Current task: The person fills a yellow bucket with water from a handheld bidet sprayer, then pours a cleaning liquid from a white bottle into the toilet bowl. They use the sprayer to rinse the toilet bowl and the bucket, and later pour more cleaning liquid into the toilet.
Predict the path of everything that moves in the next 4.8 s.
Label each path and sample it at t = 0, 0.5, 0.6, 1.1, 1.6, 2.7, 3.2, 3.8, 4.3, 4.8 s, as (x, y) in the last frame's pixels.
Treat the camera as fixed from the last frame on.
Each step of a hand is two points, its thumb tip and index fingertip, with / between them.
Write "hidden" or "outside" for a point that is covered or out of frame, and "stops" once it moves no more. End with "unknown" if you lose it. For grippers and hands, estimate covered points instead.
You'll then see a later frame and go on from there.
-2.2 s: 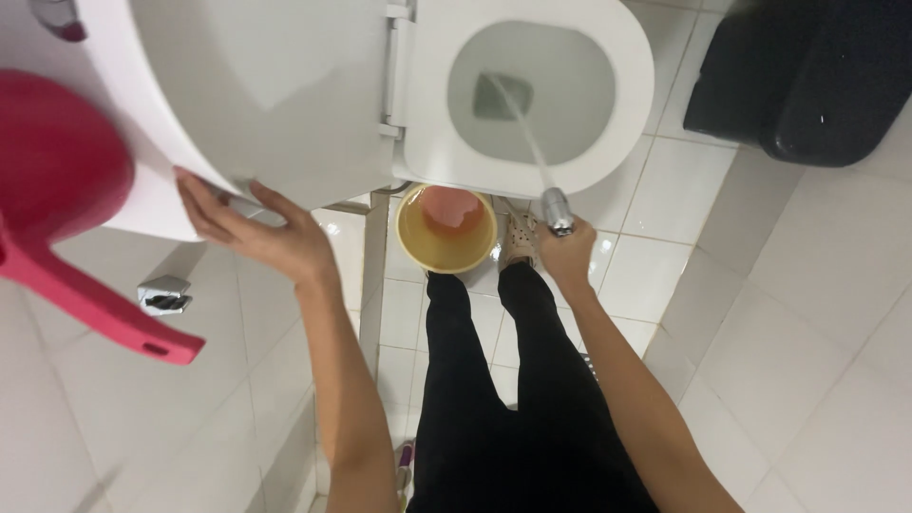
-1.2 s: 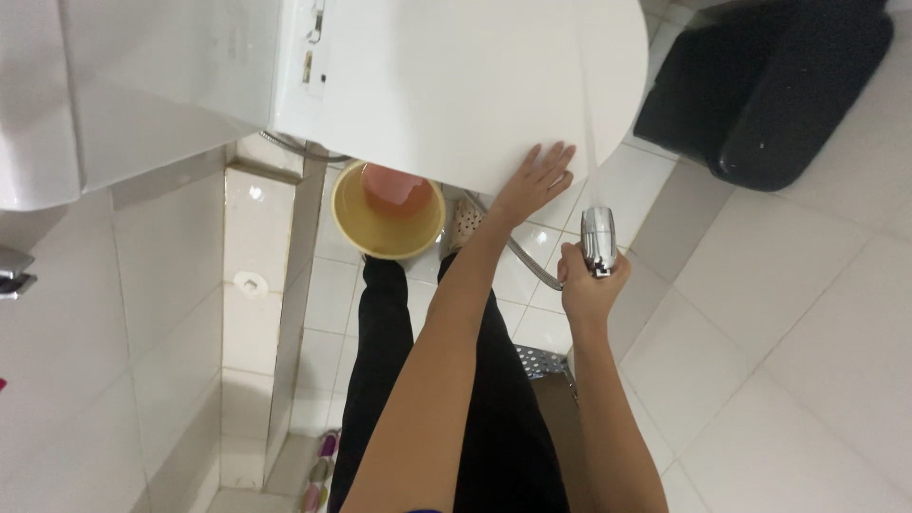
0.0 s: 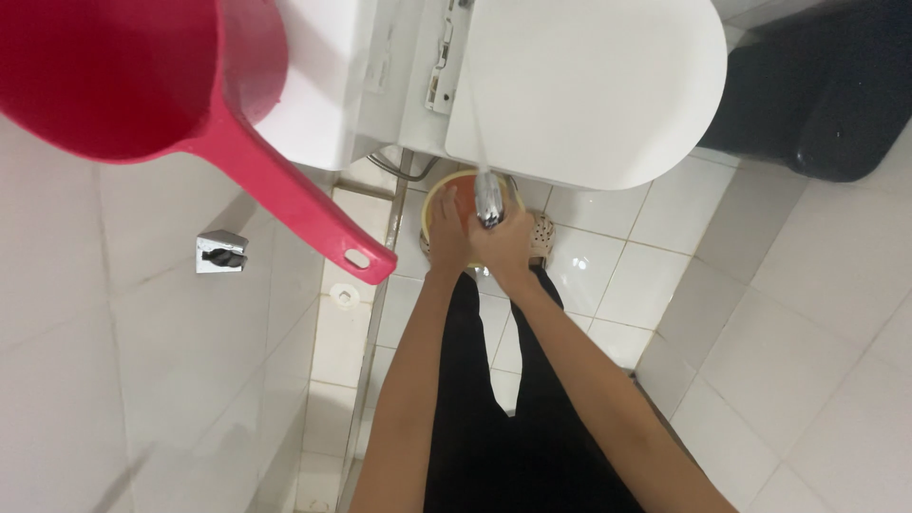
chrome bidet sprayer: (489, 200) (501, 152) (507, 135) (580, 103) (549, 75) (864, 156) (795, 162) (528, 201) (551, 176) (587, 108)
left hand: (469, 218)/(452, 186) (458, 224)/(440, 188) (457, 224)/(438, 189) (466, 223)/(445, 187) (478, 229)/(461, 192) (554, 227)/(542, 190) (564, 230)/(556, 205) (504, 221)/(479, 184) (479, 191)/(444, 155) (498, 247)/(487, 213)
right hand: (475, 210)/(487, 195) (484, 166)/(493, 181) (490, 149)/(498, 166) (553, 116)/(559, 135) (529, 95)/(538, 112) (808, 155)/(805, 162) (744, 170)/(746, 180) (509, 214)/(522, 200) (528, 194)/(541, 197) (551, 106)/(551, 116)

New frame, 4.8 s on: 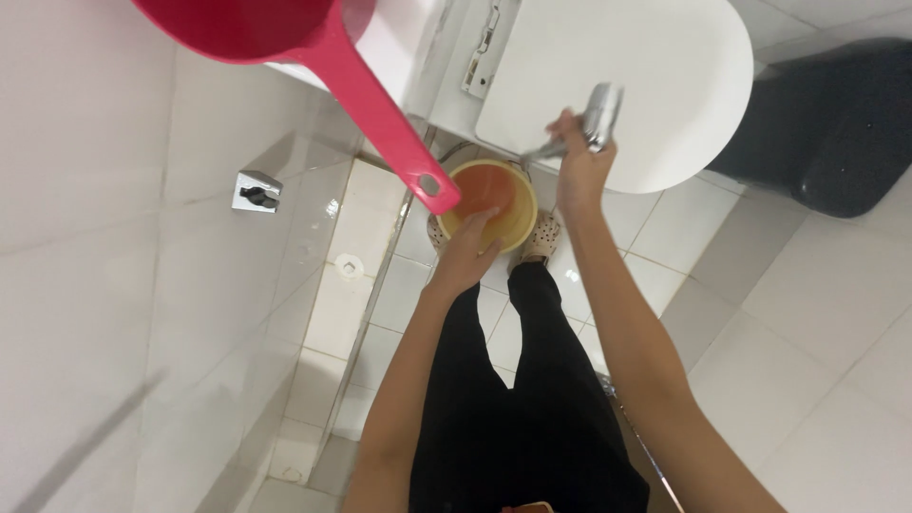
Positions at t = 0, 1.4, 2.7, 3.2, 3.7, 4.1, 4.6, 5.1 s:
chrome bidet sprayer: (598, 118) (515, 44) (508, 9) stops
left hand: (500, 242)/(493, 209) (509, 86)/(496, 88) outside unknown
right hand: (565, 113)/(564, 123) (602, 85)/(580, 93) unknown

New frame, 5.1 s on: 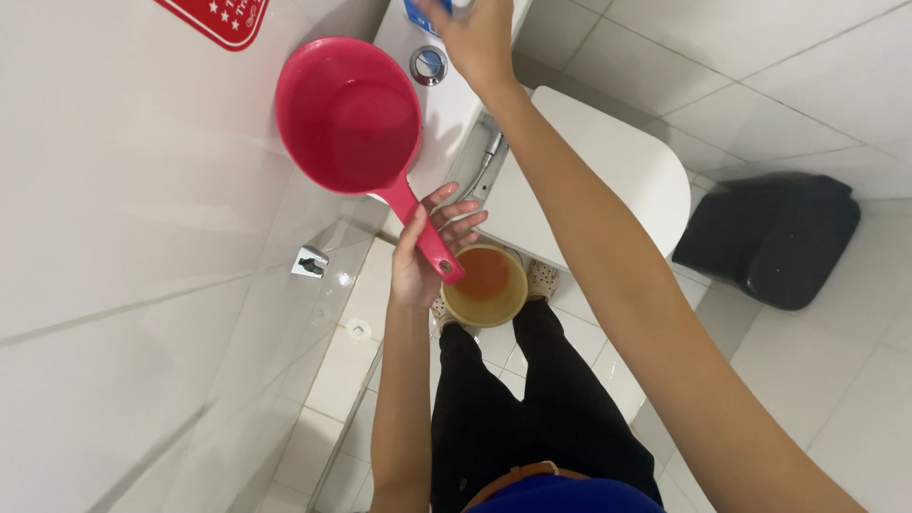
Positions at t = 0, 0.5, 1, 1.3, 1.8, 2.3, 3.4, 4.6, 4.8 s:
white cleaner bottle with blue label: (435, 11) (566, 83) (604, 266) (592, 310) (627, 249) (640, 216) (658, 217) (645, 216) (648, 220)
red bottle cap: hidden hidden (598, 226) (585, 265) (489, 244) (534, 223) (645, 210) stops
left hand: (403, 205)/(454, 189) (432, 221)/(483, 214) (606, 246)/(605, 193) (597, 275)/(606, 245) (511, 248)/(498, 236) (555, 228)/(538, 215) (657, 220)/(651, 197) (669, 233)/(655, 206) (665, 228)/(656, 210)
right hand: (418, 4)/outside (544, 115)/(583, 81) (581, 285)/(610, 264) (577, 325)/(602, 313) (604, 257)/(629, 254) (618, 227)/(649, 220) (626, 228)/(644, 214) (619, 226)/(636, 211) (623, 231)/(637, 211)

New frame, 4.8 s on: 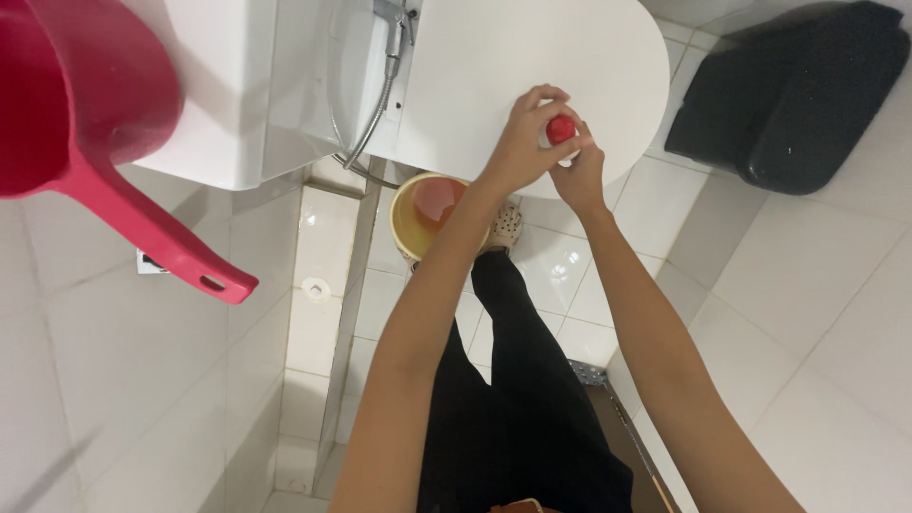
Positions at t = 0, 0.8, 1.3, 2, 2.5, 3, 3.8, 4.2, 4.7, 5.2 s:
red plastic water dipper: (64, 100) (64, 100) (64, 100) (64, 100) (129, 85) (135, 109) (177, 118) (212, 111) (551, 166) (529, 96)
white cleaner bottle with blue label: (557, 140) (564, 146) (566, 151) (548, 139) outside outside hidden hidden hidden outside
left hand: (585, 146)/(573, 120) (563, 152)/(565, 118) (565, 161)/(560, 135) (530, 182)/(525, 150) (188, 211)/(261, 165) (239, 223)/(265, 201) (301, 250)/(307, 222) (327, 337)/(339, 320) (401, 262)/(405, 250) (406, 243)/(406, 231)
right hand: (544, 150)/(559, 120) (543, 156)/(553, 126) (547, 158)/(557, 131) (536, 156)/(554, 133) outside outside (245, 174)/(261, 196) (286, 204)/(284, 205) (555, 241)/(558, 232) (521, 137)/(525, 138)

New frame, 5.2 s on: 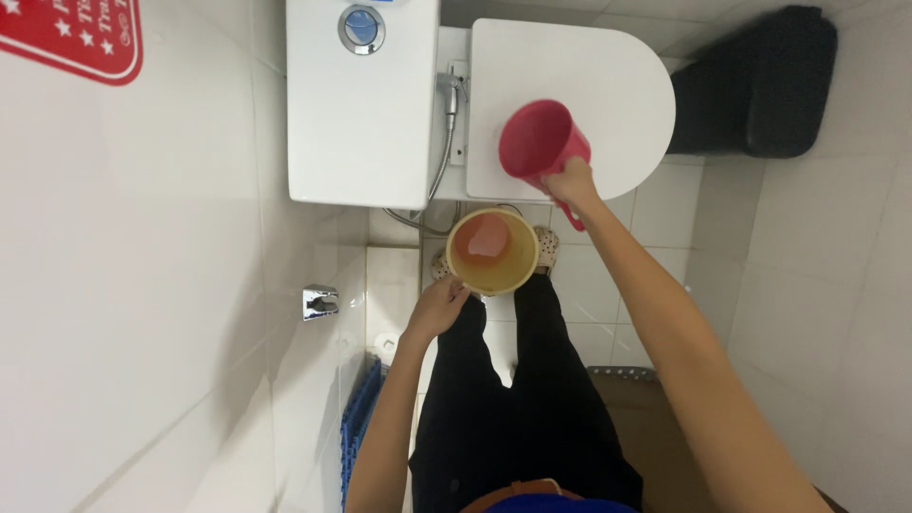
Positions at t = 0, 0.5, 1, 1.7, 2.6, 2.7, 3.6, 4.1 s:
red plastic water dipper: (543, 144) (621, 158) (667, 223) (644, 232) (646, 224) (644, 218) (616, 217) (634, 210)
left hand: (469, 291)/(465, 281) (451, 295)/(444, 286) (468, 287)/(461, 282) (599, 248)/(585, 220) (593, 224)/(582, 218) (563, 208)/(551, 202) (518, 196)/(505, 163) (471, 143)/(459, 118)
right hand: (544, 178)/(547, 178) (625, 176)/(620, 179) (657, 243)/(668, 229) (651, 279)/(656, 276) (644, 279)/(644, 284) (634, 274)/(639, 281) (600, 268)/(601, 273) (609, 266)/(608, 267)

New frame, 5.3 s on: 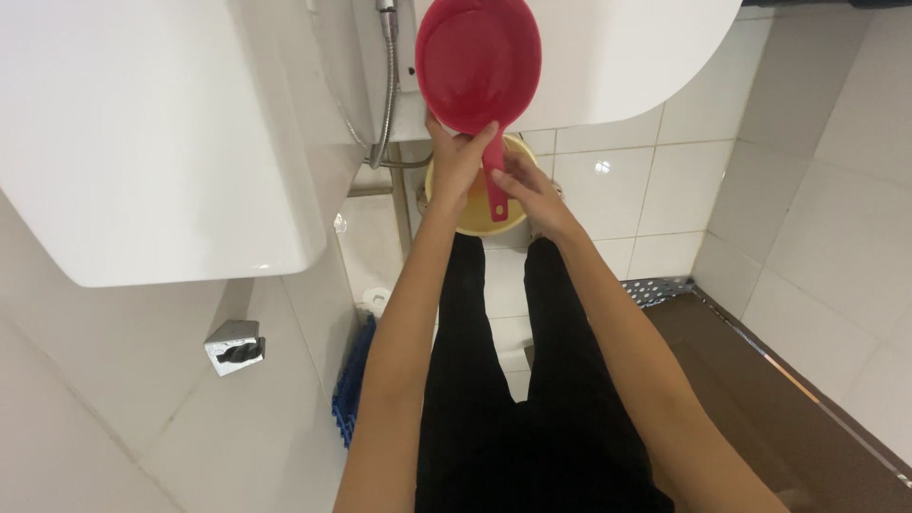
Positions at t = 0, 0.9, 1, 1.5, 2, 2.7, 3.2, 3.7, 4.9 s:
red plastic water dipper: (477, 63) (431, 121) (364, 107) (49, 78) (113, 166) stops
white cleaner bottle with blue label: hidden outside outside outside outside hidden hidden outside (679, 222)
left hand: (492, 125)/(433, 99) (450, 292)/(437, 283) (401, 310)/(395, 289) (160, 291)/(175, 258) (343, 251)/(364, 225) (407, 82)/(392, 62) (433, 105)/(404, 71) (440, 198)/(422, 172) (786, 169)/(815, 100)
right hand: (495, 173)/(495, 148) (481, 213)/(527, 107) (431, 208)/(477, 82) (157, 175)/(170, 14) (495, 190)/(476, 153) (572, 223)/(571, 219) (552, 111)/(559, 94) outside (658, 268)/(663, 230)

